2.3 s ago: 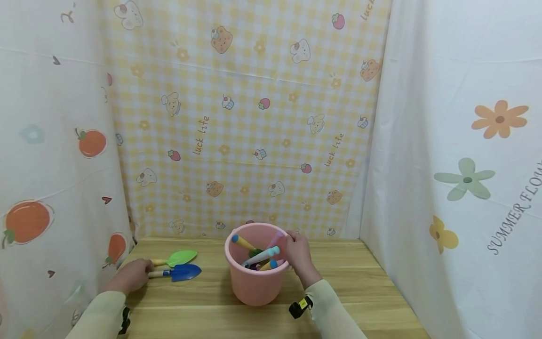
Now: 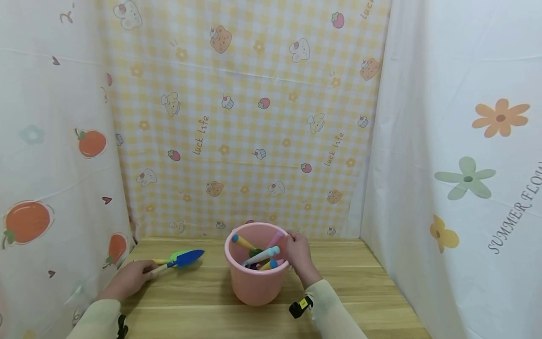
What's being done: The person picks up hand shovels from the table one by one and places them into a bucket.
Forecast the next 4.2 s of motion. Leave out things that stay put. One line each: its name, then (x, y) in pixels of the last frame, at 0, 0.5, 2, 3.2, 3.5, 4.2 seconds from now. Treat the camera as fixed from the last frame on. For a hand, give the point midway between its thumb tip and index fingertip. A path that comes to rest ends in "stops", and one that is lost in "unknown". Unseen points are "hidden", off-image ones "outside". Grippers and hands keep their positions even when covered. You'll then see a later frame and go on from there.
blue shovel with wooden handle: (174, 263) (173, 258) (171, 252) (187, 239) (193, 233) (210, 225)
left hand: (152, 275) (154, 271) (149, 264) (166, 255) (174, 248) (192, 238)

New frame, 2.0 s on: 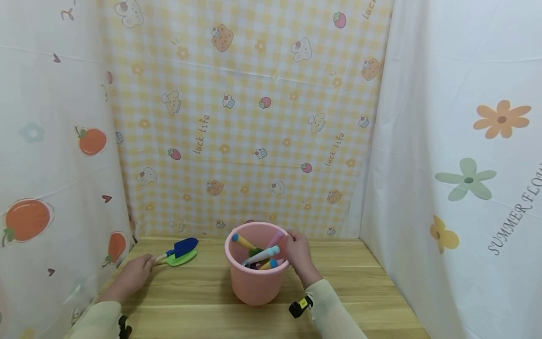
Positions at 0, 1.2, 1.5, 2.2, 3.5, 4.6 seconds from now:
blue shovel with wooden handle: (171, 251) (187, 238) (193, 232) (210, 224) (241, 226) (250, 232)
left hand: (149, 263) (166, 254) (174, 247) (192, 237) (223, 232) (240, 231)

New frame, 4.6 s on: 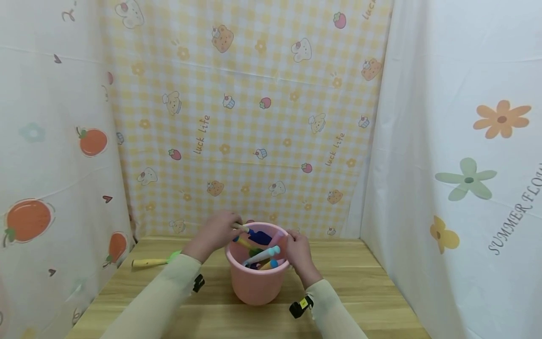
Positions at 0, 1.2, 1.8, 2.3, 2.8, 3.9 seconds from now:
blue shovel with wooden handle: (251, 233) (254, 241) (252, 245) stops

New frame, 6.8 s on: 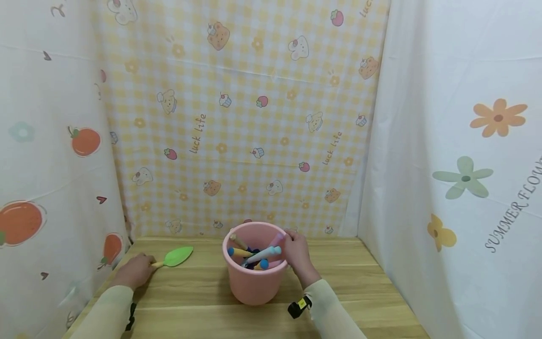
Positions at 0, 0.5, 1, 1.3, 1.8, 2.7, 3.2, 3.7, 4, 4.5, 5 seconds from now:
green shovel with yellow handle: hidden (165, 262) (165, 260) (165, 256) (170, 247) (186, 234) (199, 226) (214, 220) (223, 219) (235, 219) (243, 224)

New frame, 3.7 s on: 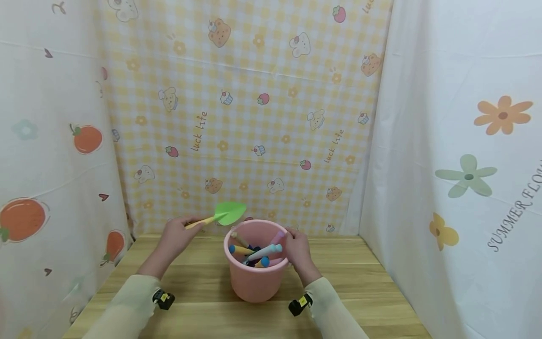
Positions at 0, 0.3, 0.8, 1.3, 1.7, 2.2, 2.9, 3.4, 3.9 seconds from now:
green shovel with yellow handle: (215, 218) (224, 217) (235, 217) (243, 222) (248, 228) (251, 233) (252, 236) (255, 240) hidden
left hand: (201, 221) (210, 220) (223, 221) (232, 226) (240, 231) (246, 237) (249, 239) (251, 242) unknown

